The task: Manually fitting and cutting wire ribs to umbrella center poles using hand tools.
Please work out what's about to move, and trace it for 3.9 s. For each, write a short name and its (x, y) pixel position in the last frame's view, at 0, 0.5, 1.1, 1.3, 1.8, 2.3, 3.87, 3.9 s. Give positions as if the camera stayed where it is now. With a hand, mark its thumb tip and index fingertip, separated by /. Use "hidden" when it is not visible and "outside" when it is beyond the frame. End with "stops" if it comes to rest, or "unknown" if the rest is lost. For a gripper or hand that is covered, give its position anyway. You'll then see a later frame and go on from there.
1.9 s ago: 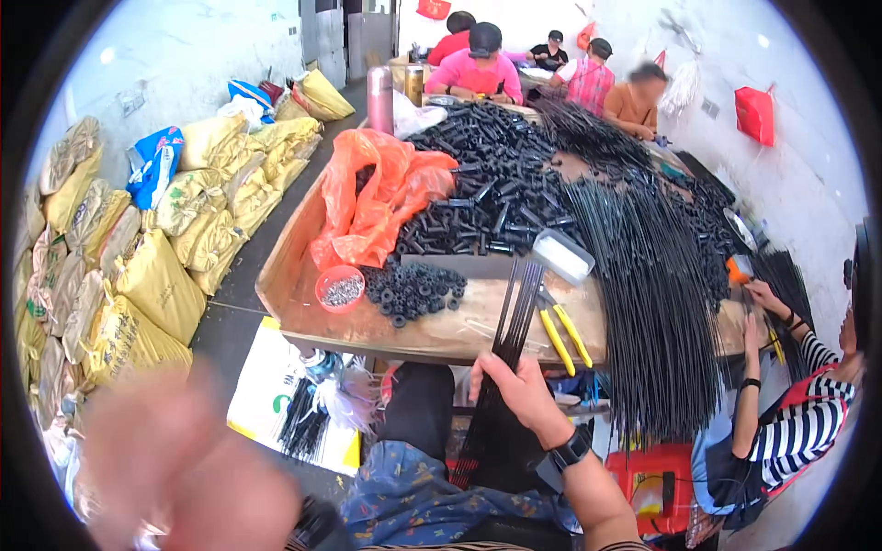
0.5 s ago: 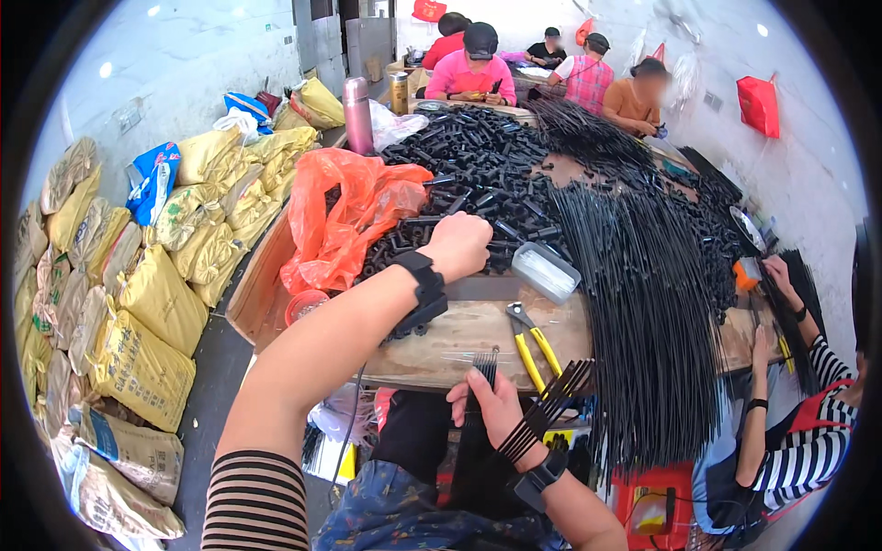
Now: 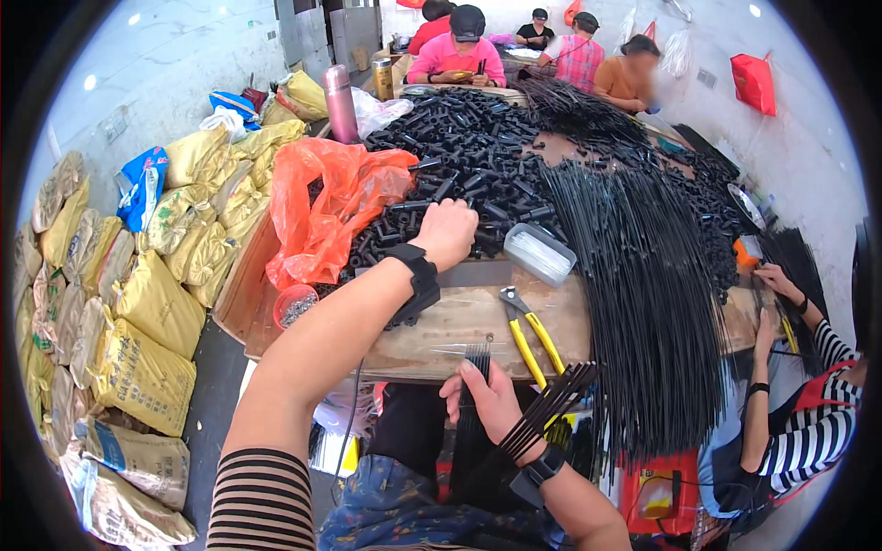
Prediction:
bundle of black umbrella ribs: (478, 420) (476, 424) (478, 424) (475, 423) (477, 425) (477, 431) (456, 433) (456, 433)
black plastic umbrella runner sleeve: hidden (454, 257) (440, 224) (436, 215) (439, 239) (443, 271) (408, 335) (409, 335)
left hand: (468, 235)/(466, 227) (446, 259)/(452, 244) (460, 242)/(455, 231) (438, 226)/(440, 220) (441, 247)/(456, 243) (455, 293)/(456, 280) (439, 356)/(443, 344) (440, 356)/(443, 344)
right hand: (466, 364)/(459, 376) (470, 362)/(461, 378) (473, 365)/(467, 379) (471, 365)/(464, 377) (473, 366)/(464, 377) (479, 370)/(463, 391) (440, 396)/(432, 384) (440, 396)/(432, 384)

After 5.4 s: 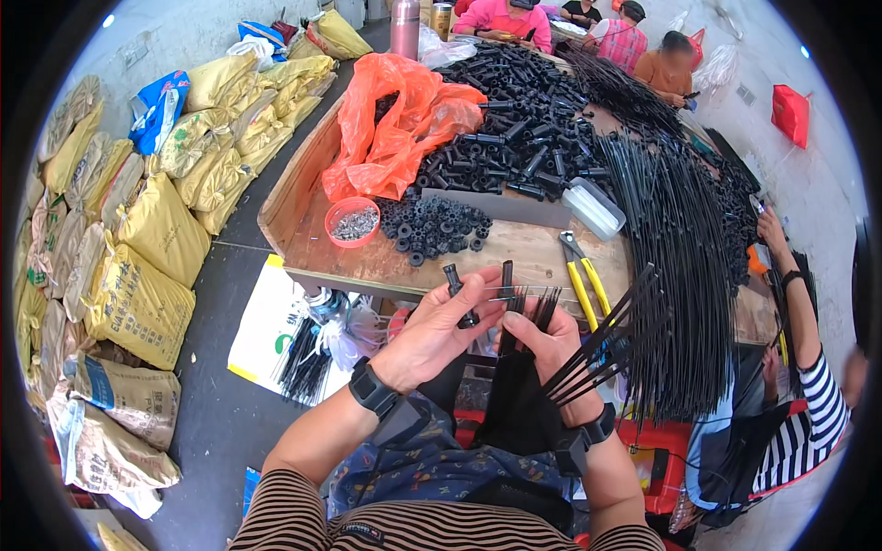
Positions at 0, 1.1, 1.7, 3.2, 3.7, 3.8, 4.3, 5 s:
bundle of black umbrella ribs: (521, 365) (509, 361) (489, 356) (487, 350) (483, 339) (483, 339) (482, 348) (496, 345)
black plastic umbrella runner sleeve: (460, 295) (463, 286) (445, 288) (436, 281) (439, 277) (439, 277) (444, 278) (461, 236)
slim black plastic notched tube: (507, 281) (507, 276) (495, 275) (490, 289) (491, 293) (491, 294) (492, 297) (503, 279)
left hand: (470, 275)/(498, 273) (499, 294)/(502, 276) (482, 290)/(487, 269) (472, 300)/(487, 288) (472, 293)/(484, 279) (473, 294)/(484, 279) (475, 296)/(487, 281) (487, 265)/(521, 236)
right hand: (510, 317)/(503, 309) (504, 315)/(498, 303) (501, 313)/(495, 303) (485, 325)/(479, 324) (503, 311)/(497, 297) (501, 313)/(492, 300) (500, 314)/(481, 308) (512, 308)/(486, 302)

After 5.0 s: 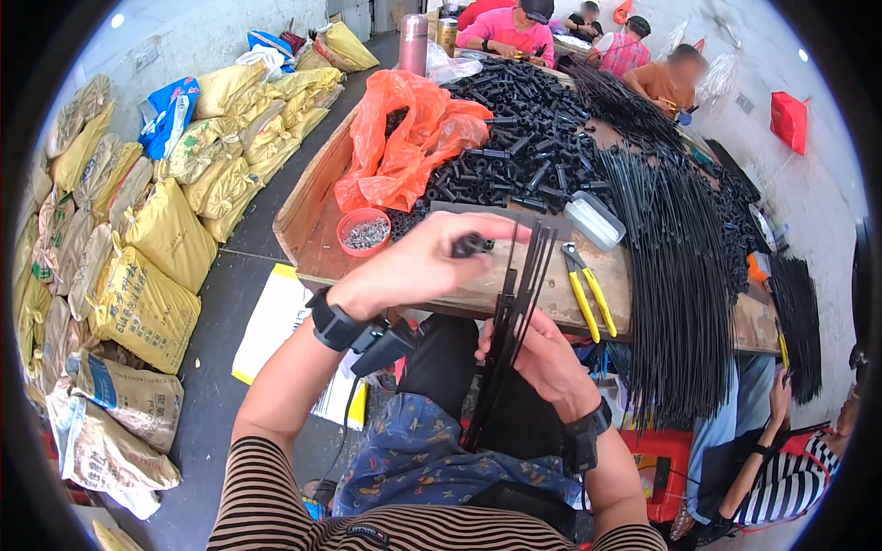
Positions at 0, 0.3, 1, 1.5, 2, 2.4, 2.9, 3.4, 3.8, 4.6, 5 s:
bundle of black umbrella ribs: (502, 351) (494, 371) (495, 377) (496, 375) (499, 377) (498, 380) (498, 381) (494, 377) (495, 377) (495, 363) (493, 349)
black plastic umbrella runner sleeve: (470, 245) (489, 236) (491, 253) (496, 260) (497, 267) (490, 276) (489, 281) (486, 279) (485, 279) (505, 259) (507, 256)
slim black plastic notched tube: (509, 288) (495, 297) (494, 305) (497, 303) (498, 309) (493, 312) hidden hidden hidden hidden hidden
left hand: (494, 273)/(526, 246) (530, 238)/(541, 244) (522, 246)/(533, 268) (503, 275)/(517, 263) (502, 285)/(518, 264) (497, 297)/(513, 275) (488, 319)/(501, 297) (480, 320)/(495, 295) (493, 322)/(491, 281) (494, 310)/(482, 266) (531, 341)/(502, 265)
right hand: (518, 315)/(492, 310) (511, 322)/(486, 315) (510, 324)/(482, 316) (513, 323)/(484, 313) (512, 328)/(486, 320) (509, 333)/(482, 326) (509, 327)/(484, 321) (504, 328)/(477, 322) (503, 328)/(476, 323) (512, 309)/(493, 303) (512, 308)/(507, 286)

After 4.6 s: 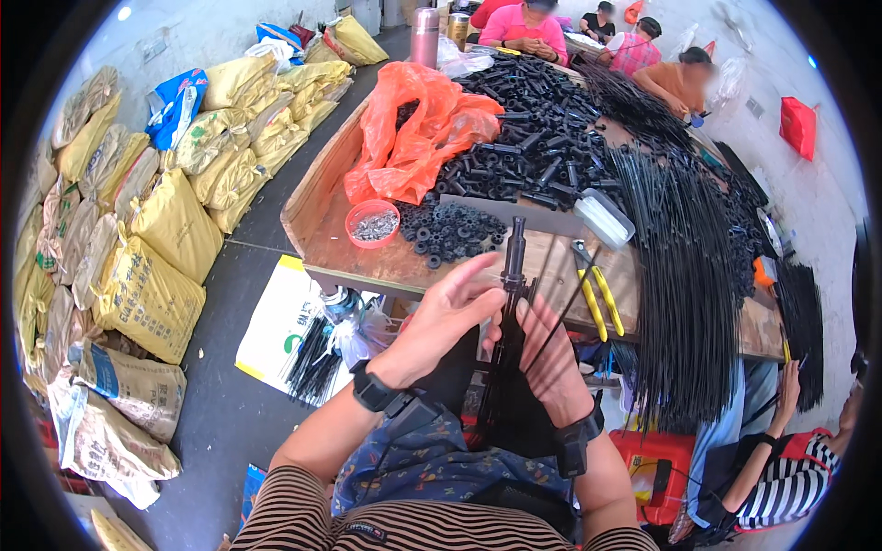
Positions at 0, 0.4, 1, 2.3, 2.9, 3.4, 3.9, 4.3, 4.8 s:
bundle of black umbrella ribs: (502, 358) (500, 344) (490, 337) (483, 330) (481, 328) (483, 332) (489, 328) (480, 324) (474, 323)
black plastic umbrella runner sleeve: (514, 255) (517, 252) (521, 247) (511, 234) (507, 231) (512, 233) (522, 229) (505, 230) (497, 232)
left hand: (502, 305)/(491, 261) (539, 336)/(511, 260) (510, 268)/(520, 272) (499, 254)/(519, 264) (500, 259)/(506, 257) (501, 259)/(508, 259) (512, 251)/(516, 256) (491, 245)/(510, 253) (482, 250)/(504, 258)
right hand: (520, 305)/(501, 299) (520, 304)/(516, 282) (510, 303)/(508, 287) (503, 292)/(493, 285) (500, 286)/(495, 284) (499, 289)/(499, 301) (508, 285)/(508, 262) (494, 287)/(492, 282) (488, 289)/(486, 283)

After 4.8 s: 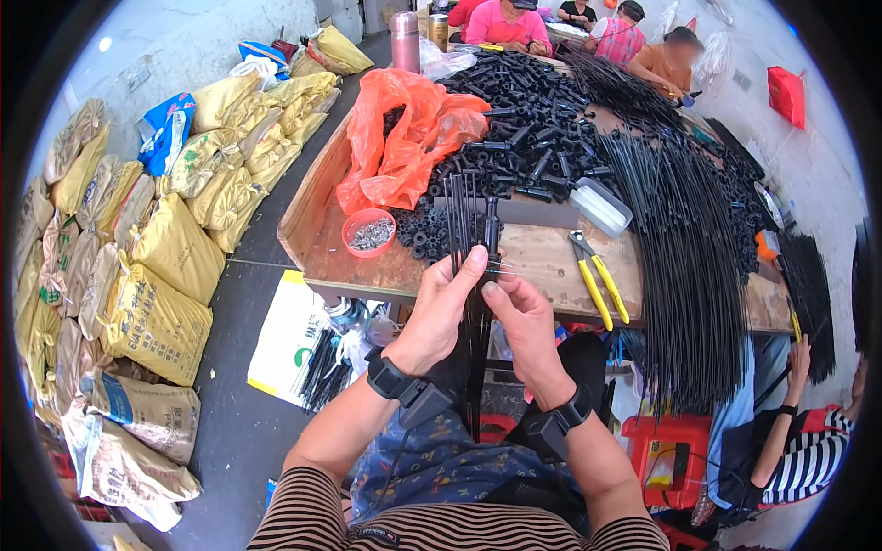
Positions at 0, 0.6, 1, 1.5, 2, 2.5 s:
right hand: (487, 288)/(485, 282) (491, 295)/(495, 291) (488, 303)/(490, 303) (487, 298)/(486, 287) (488, 300)/(481, 287) (490, 299)/(482, 276)

